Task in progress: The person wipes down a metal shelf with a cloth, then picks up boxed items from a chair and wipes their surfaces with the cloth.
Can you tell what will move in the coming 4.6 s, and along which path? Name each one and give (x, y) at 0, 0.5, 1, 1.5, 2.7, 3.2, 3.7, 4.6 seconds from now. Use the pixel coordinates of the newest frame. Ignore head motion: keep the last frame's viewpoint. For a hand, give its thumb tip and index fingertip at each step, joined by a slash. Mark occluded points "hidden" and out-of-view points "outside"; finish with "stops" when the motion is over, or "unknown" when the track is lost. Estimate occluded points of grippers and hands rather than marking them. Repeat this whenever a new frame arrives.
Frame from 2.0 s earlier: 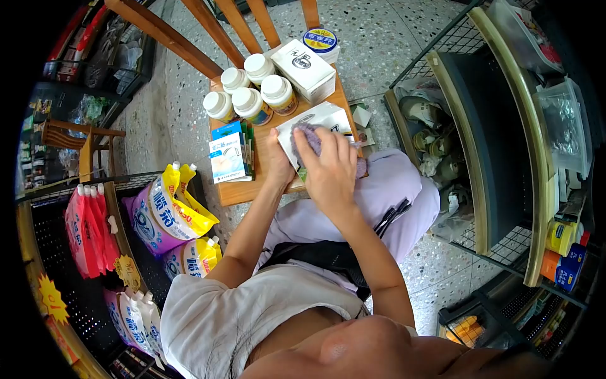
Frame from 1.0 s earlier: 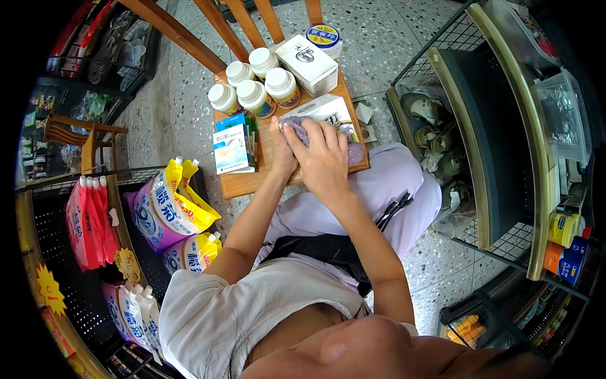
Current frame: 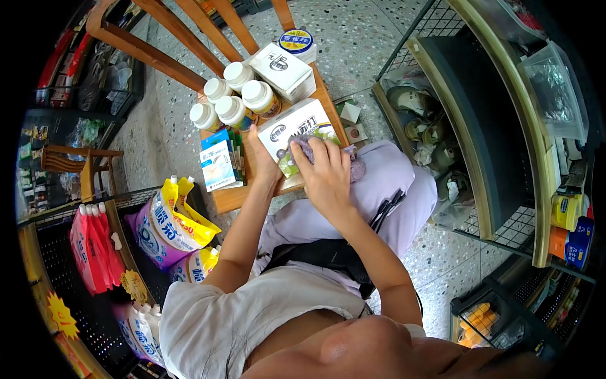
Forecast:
white and green baking soda box: (297, 135) (293, 138) (295, 135) (299, 135) (294, 137) (297, 134) (254, 121) (432, 140)
purple cleaning cloth: (316, 150) (329, 112) (341, 126) (347, 151) (308, 121) (345, 109) (290, 166) (308, 162)
left hand: (249, 125)/(280, 119) (249, 128)/(279, 120) (249, 126)/(280, 118) (249, 127)/(281, 117) (252, 128)/(286, 118) (245, 130)/(271, 119) (189, 129)/(218, 101) (427, 88)/(432, 108)
right hand: (306, 165)/(297, 144) (320, 121)/(318, 99) (332, 137)/(328, 117) (333, 163)/(329, 143) (303, 135)/(296, 114) (350, 118)/(347, 99) (284, 152)/(280, 131) (454, 161)/(460, 133)

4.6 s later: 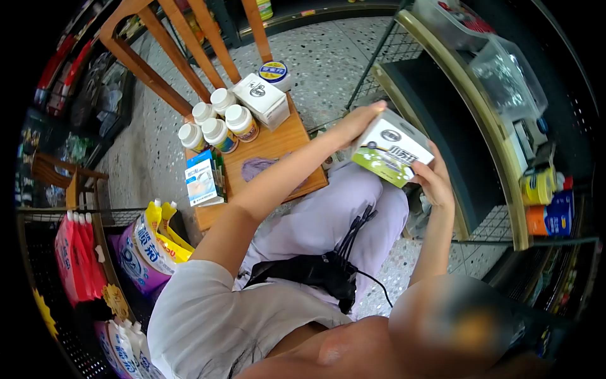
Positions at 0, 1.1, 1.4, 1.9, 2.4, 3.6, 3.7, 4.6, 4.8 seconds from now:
white and green baking soda box: (393, 149) (413, 72) (414, 72) (422, 70) stops
white box with black handwriting: (261, 99) (261, 99) (261, 99) (261, 99) (261, 99) (293, 119) (289, 123) stops
purple cleaning cloth: (259, 169) (259, 169) (259, 169) (259, 169) (259, 169) (259, 169) (259, 169) (274, 179) (284, 172)
left hand: (383, 102)/(390, 121) (370, 67)/(377, 72) (368, 70)/(375, 75) (367, 80)/(374, 84) (328, 108)/(335, 107) (264, 154)/(254, 138) (265, 156)/(251, 135) (259, 156)/(247, 132) (270, 155)/(252, 127)
right hand: (413, 162)/(419, 139) (417, 86)/(435, 78) (419, 86)/(437, 77) (426, 79)/(442, 76) (339, 106)/(354, 82) (317, 127)/(332, 87) (315, 127)/(324, 86) (265, 192)/(258, 179) (293, 177)/(284, 166)

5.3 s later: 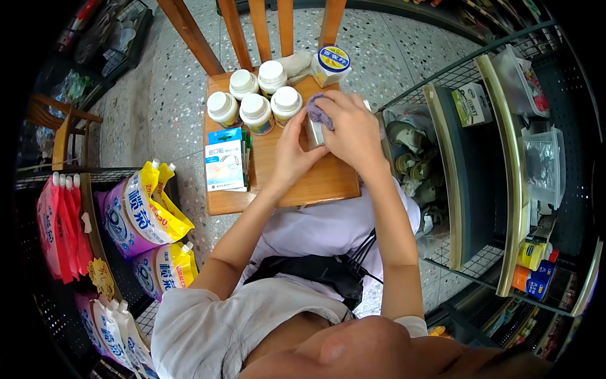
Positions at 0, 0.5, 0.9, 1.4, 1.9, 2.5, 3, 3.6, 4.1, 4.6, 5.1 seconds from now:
white box with black handwriting: (333, 124) (340, 122) (341, 123) (340, 123) (339, 127) (336, 128) (333, 125) (337, 127) (336, 130) (335, 135) (335, 139)
purple cleaning cloth: (322, 112) (324, 114) (334, 125) (370, 124) (389, 117) (375, 152) (375, 150) (383, 149) (382, 153) (372, 164) (362, 165)
left hand: (328, 149)/(306, 106) (320, 145)/(305, 109) (324, 145)/(305, 109) (329, 146)/(306, 109) (324, 153)/(303, 114) (325, 153)/(300, 118) (324, 152)/(297, 118) (324, 155)/(303, 116) (323, 153)/(302, 113) (304, 141)/(308, 135) (313, 136)/(313, 145)
right hand: (331, 123)/(322, 103) (326, 137)/(318, 119) (333, 146)/(325, 137) (375, 135)/(367, 127) (391, 121)/(388, 108) (370, 132)/(374, 129) (369, 129)/(371, 125) (371, 125)/(370, 127) (372, 129)/(370, 131) (367, 140)/(367, 141) (364, 145)/(363, 141)

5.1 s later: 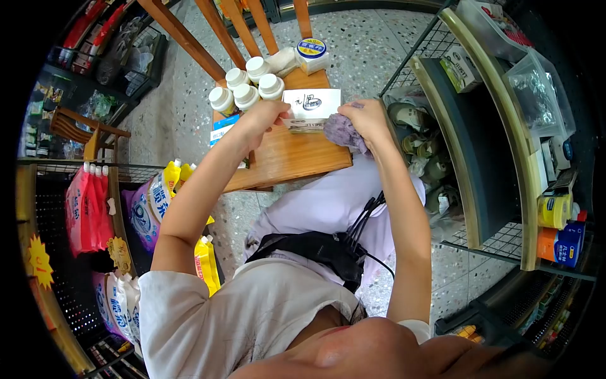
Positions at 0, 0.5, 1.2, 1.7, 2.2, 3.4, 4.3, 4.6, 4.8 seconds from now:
purple cleaning cloth: (345, 132) (345, 131) (312, 105) (320, 101) (337, 100) (311, 115) (310, 115) (310, 115) (327, 103)
left hand: (288, 107)/(290, 115) (285, 102)/(280, 108) (285, 114)/(283, 123) (281, 115)/(280, 105) (292, 138)/(281, 100) (305, 138)/(285, 109) stops
right hand: (340, 111)/(342, 110) (340, 110)/(342, 110) (303, 110)/(312, 95) (324, 108)/(323, 95) (340, 109)/(341, 97) (310, 133)/(308, 129) (311, 131)/(309, 128) (308, 132)/(307, 131) (322, 119)/(319, 115)

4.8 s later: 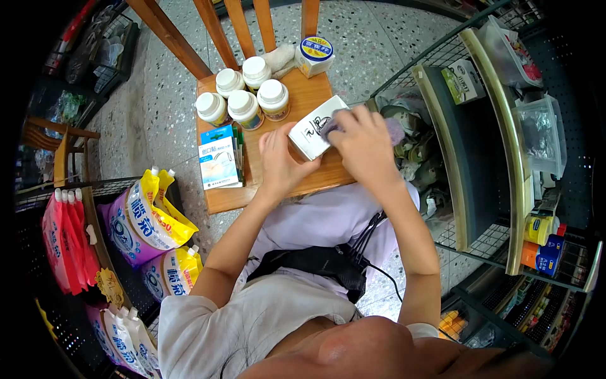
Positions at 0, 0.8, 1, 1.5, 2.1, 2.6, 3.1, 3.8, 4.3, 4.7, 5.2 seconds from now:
white box with black handwriting: (320, 127) (323, 127) (322, 126) (317, 129) (316, 129) (320, 129) (323, 127) (322, 127) (314, 123) (326, 138) (326, 138)
purple cleaning cloth: (348, 125) (325, 131) (326, 139) (328, 113) (336, 104) (363, 100) (369, 101) (359, 116) (382, 137) (383, 134) (379, 145)
left hand: (315, 158)/(295, 125) (315, 159)/(296, 125) (315, 159)/(296, 125) (317, 156)/(295, 124) (315, 158)/(293, 125) (316, 157)/(294, 126) (314, 158)/(293, 124) (315, 157)/(292, 125) (304, 153)/(279, 116) (367, 152)/(351, 120) (391, 108)/(384, 115)
right hand: (342, 143)/(338, 138) (317, 155)/(315, 151) (327, 155)/(321, 152) (329, 135)/(320, 124) (327, 123)/(319, 107) (344, 108)/(343, 100) (370, 114)/(360, 101) (366, 131)/(353, 121) (395, 124)/(391, 108) (422, 132)/(407, 110) (391, 146)/(412, 119)

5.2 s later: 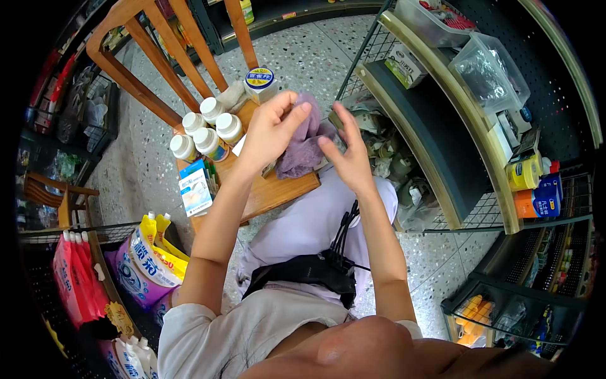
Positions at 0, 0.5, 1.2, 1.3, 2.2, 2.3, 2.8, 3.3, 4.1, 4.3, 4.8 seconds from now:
white box with black handwriting: (250, 150) (250, 150) (250, 150) (250, 150) (250, 150) (250, 150) (250, 150) (256, 138) stops
purple cleaning cloth: (305, 138) (316, 85) (323, 96) (332, 106) (325, 131) (319, 132) (314, 144) (255, 153) (276, 134) (285, 125) (270, 134)
left hand: (304, 104)/(303, 112) (288, 36)/(307, 35) (292, 24)/(291, 26) (303, 36)/(288, 26) (322, 103)/(333, 101) (325, 104)/(330, 104) (259, 132)/(249, 111) (268, 161)/(229, 138) (267, 161)/(237, 143) stops
right hand: (322, 138)/(335, 109) (346, 108)/(346, 92) (367, 91)/(355, 95) (374, 83)/(362, 83) (336, 122)/(337, 82) (337, 125)/(335, 85) (312, 134)/(312, 117) (264, 167)/(250, 144) (283, 144)/(267, 133) (287, 137)/(276, 125) (278, 136)/(257, 122)

